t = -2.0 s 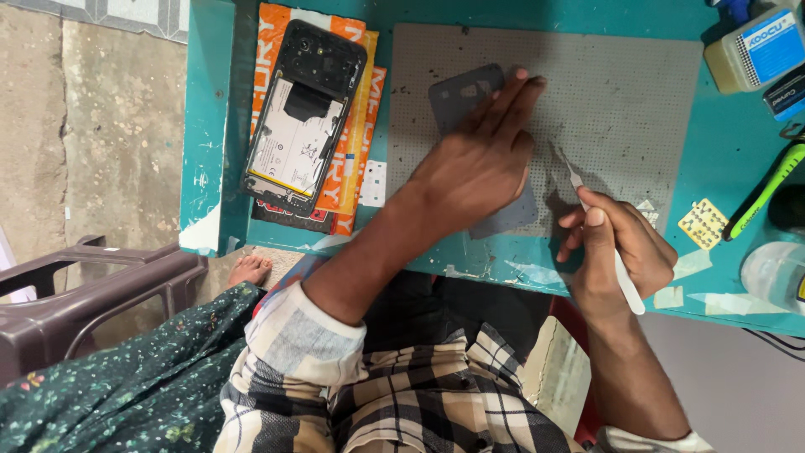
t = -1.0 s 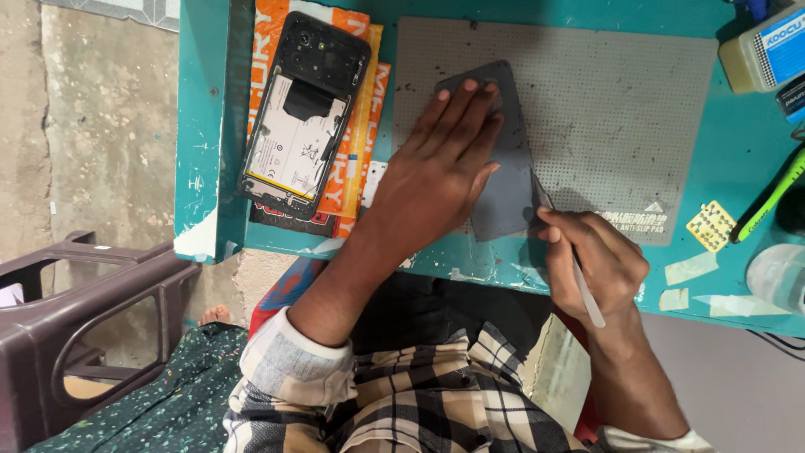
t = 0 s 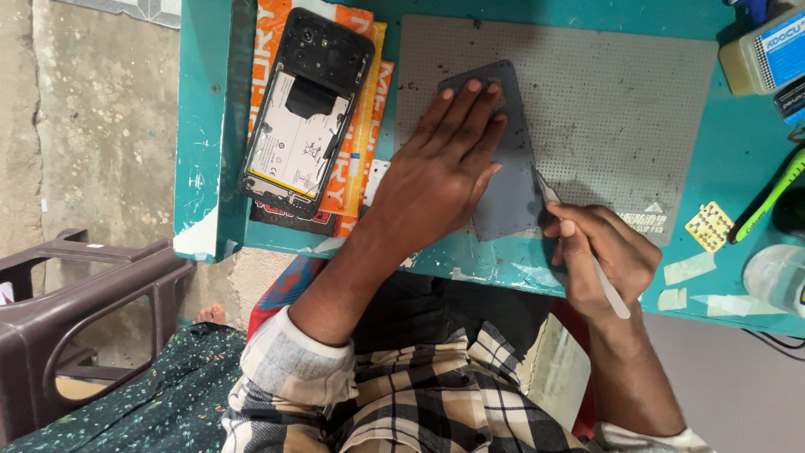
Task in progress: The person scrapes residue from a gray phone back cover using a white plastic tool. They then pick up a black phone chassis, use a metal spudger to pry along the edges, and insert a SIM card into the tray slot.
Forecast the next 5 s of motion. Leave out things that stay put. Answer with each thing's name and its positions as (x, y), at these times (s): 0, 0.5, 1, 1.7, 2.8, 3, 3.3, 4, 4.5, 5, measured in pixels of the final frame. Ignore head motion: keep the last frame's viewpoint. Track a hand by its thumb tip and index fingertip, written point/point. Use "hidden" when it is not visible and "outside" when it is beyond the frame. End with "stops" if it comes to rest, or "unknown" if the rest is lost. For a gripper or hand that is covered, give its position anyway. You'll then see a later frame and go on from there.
metal tweezers: (580, 242) (568, 225) (550, 226) (544, 211) (561, 255) (577, 241) (557, 226) (552, 220) (551, 206) (554, 221)
left hand: (499, 171)/(496, 119) (495, 172)/(494, 121) (493, 172)/(490, 118) (490, 171)/(486, 116) (484, 186)/(499, 180) (455, 158)/(470, 159) (424, 137)/(438, 99) (481, 160)/(469, 122) stops
right hand: (566, 214)/(555, 202) (553, 201)/(545, 185) (540, 204)/(532, 183) (533, 186)/(523, 167) (541, 235)/(531, 218) (563, 221)/(552, 202) (544, 200)/(539, 184) (536, 194)/(528, 178) (541, 186)/(531, 165) (539, 197)/(533, 180)

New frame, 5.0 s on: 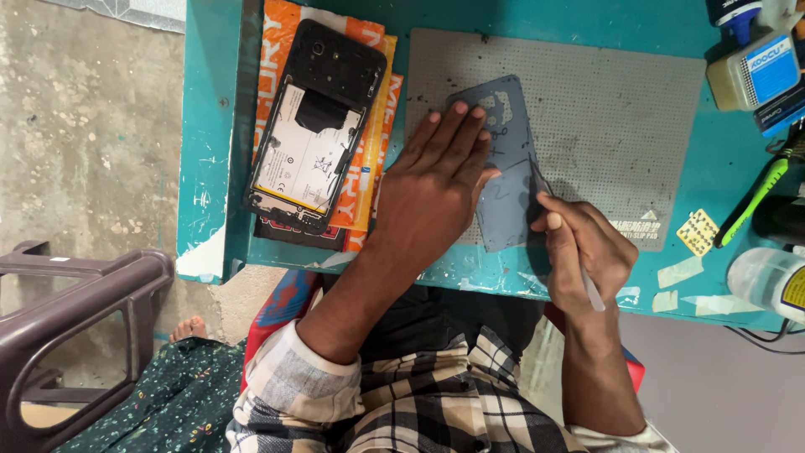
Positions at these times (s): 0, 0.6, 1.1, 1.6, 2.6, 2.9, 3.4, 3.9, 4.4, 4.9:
metal tweezers: (567, 234) (562, 222) (559, 212) (575, 205) (607, 237) (606, 235) (579, 228) (564, 224) (567, 218) (571, 215)
left hand: (495, 175)/(483, 138) (494, 175)/(483, 138) (494, 176)/(482, 139) (493, 178)/(482, 139) (502, 187)/(509, 155) (527, 224)/(532, 196) (493, 176)/(495, 149) stops
right hand: (552, 210)/(545, 193) (548, 199)/(539, 184) (545, 188)/(534, 169) (565, 184)/(553, 164) (619, 232)/(589, 220) (621, 231)/(588, 225) (567, 206)/(567, 179) (552, 200)/(549, 177) (551, 192)/(549, 170) (560, 191)/(558, 168)

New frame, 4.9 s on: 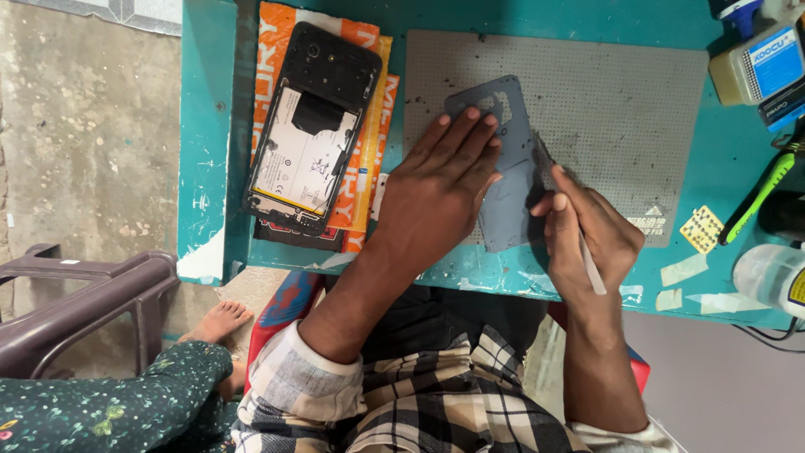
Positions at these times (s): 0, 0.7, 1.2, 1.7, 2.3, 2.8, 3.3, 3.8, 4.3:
metal tweezers: (570, 214) (564, 218) (573, 218) (563, 225) (563, 226) (562, 224) (561, 215) (570, 231) (591, 265)
left hand: (494, 179)/(493, 144) (495, 178)/(494, 143) (495, 179)/(493, 146) (495, 179)/(494, 145) (494, 180)/(492, 146) (494, 179)/(493, 146) (494, 179)/(492, 146) (496, 179)/(493, 145) (498, 211)/(510, 206)
right hand: (558, 190)/(556, 166) (550, 188)/(546, 167) (562, 192)/(558, 169) (549, 196)/(544, 177) (552, 199)/(546, 178) (550, 195)/(543, 176) (549, 188)/(542, 167) (560, 211)/(555, 189) (579, 253)/(562, 231)

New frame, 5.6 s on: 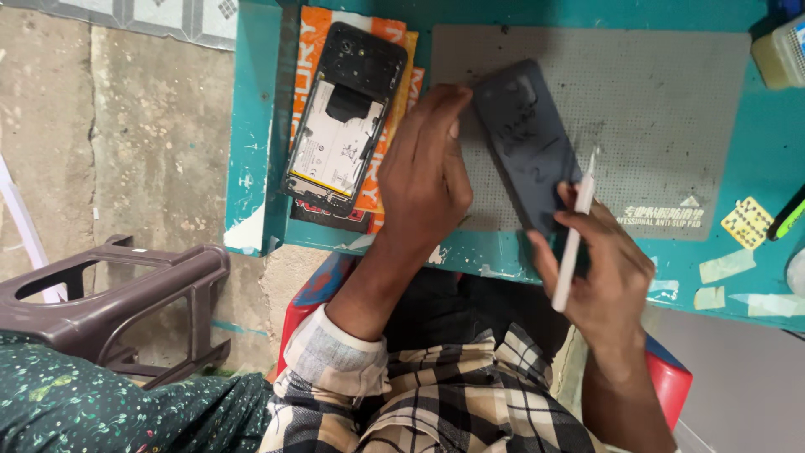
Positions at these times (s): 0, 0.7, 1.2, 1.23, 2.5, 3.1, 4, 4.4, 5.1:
gray phone back cover: (531, 147) (722, 43) (654, 67) (655, 68) (648, 58) stops
metal tweezers: (576, 229) (738, 199) (683, 192) (683, 188) (729, 92) stops
black phone chassis: (346, 120) (346, 120) (357, 121) (359, 122) (539, 151) (533, 210) (541, 130) (554, 113) (551, 113)
left hand: (445, 125)/(460, 94) (366, 178)/(311, 128) (391, 160)/(302, 91) (394, 159)/(305, 89) (490, 165)/(498, 139) (508, 228)/(478, 112) (441, 170)/(441, 121) (468, 176)/(442, 91) (457, 168)/(442, 100)
right hand: (536, 234)/(568, 218) (727, 163)/(737, 152) (672, 198)/(691, 180) (679, 198)/(690, 177) (583, 130)/(574, 100) (537, 161)/(513, 163) (599, 127)/(585, 124) (632, 110)/(612, 115) (622, 115)/(603, 110)

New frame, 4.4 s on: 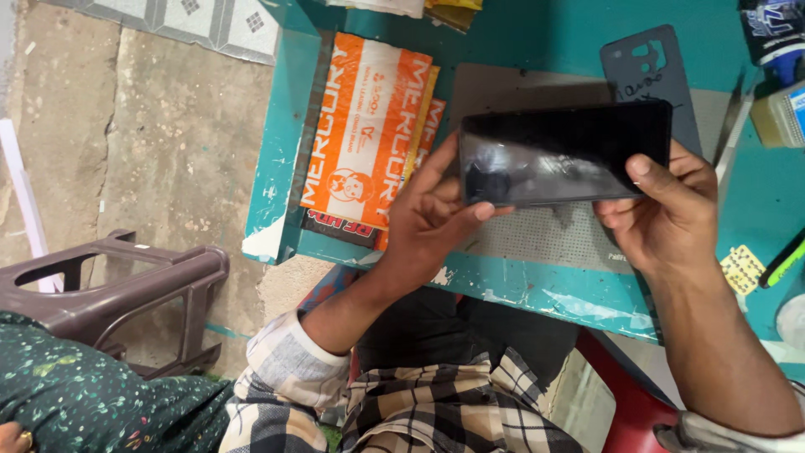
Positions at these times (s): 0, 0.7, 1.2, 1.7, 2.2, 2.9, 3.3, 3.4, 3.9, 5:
metal tweezers: (732, 141) (732, 141) (732, 141) (732, 141) (732, 141) (732, 141) (732, 141) (732, 141) (729, 139) (693, 203)
black phone chassis: (565, 154) (564, 154) (514, 167) (525, 195) (577, 166) (485, 175) (466, 172) (464, 182) (467, 181) (458, 188)
left hand: (483, 206)/(464, 126) (472, 197)/(463, 133) (447, 177)/(453, 139) (484, 220)/(478, 175) (519, 270)/(505, 195) (468, 168)/(473, 128) (440, 138)/(469, 148) (441, 143)/(472, 152) (450, 148)/(475, 148) (436, 154)/(466, 158)
right hand: (638, 158)/(619, 161) (629, 162)/(611, 156) (554, 216)/(546, 185) (552, 241)/(522, 215) (571, 238)/(572, 235) (530, 249)/(525, 227) (770, 139)/outside (766, 149)/outside (748, 136)/(796, 127) (700, 225)/(648, 201)

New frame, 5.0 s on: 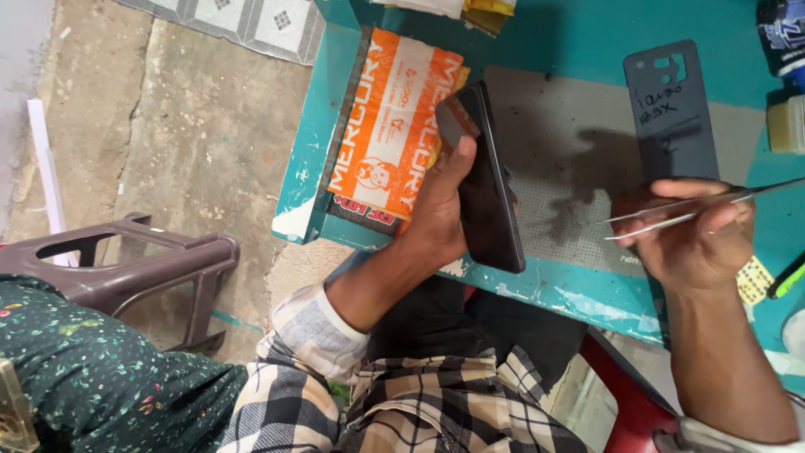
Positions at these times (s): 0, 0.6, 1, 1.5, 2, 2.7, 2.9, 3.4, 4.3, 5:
metal tweezers: (707, 205) (659, 254) (662, 254) (654, 267) (653, 262) (656, 266) (661, 262) (665, 245) (674, 134) (649, 138)
left hand: (465, 145)/(492, 151) (471, 145)/(486, 137) (476, 148)/(492, 135) (479, 148)/(495, 136) (482, 145)/(486, 116) (481, 143)/(487, 117) (483, 145)/(489, 119) (484, 142)/(496, 126) (484, 147)/(498, 139) (484, 151)/(496, 139)
right hand: (714, 223)/(665, 199) (587, 267)/(594, 237) (581, 265)/(592, 238) (567, 269)/(583, 244) (557, 255)/(566, 237) (555, 259)/(562, 237) (564, 256)/(572, 234) (578, 244)/(583, 232) (632, 170)/(659, 167) outside

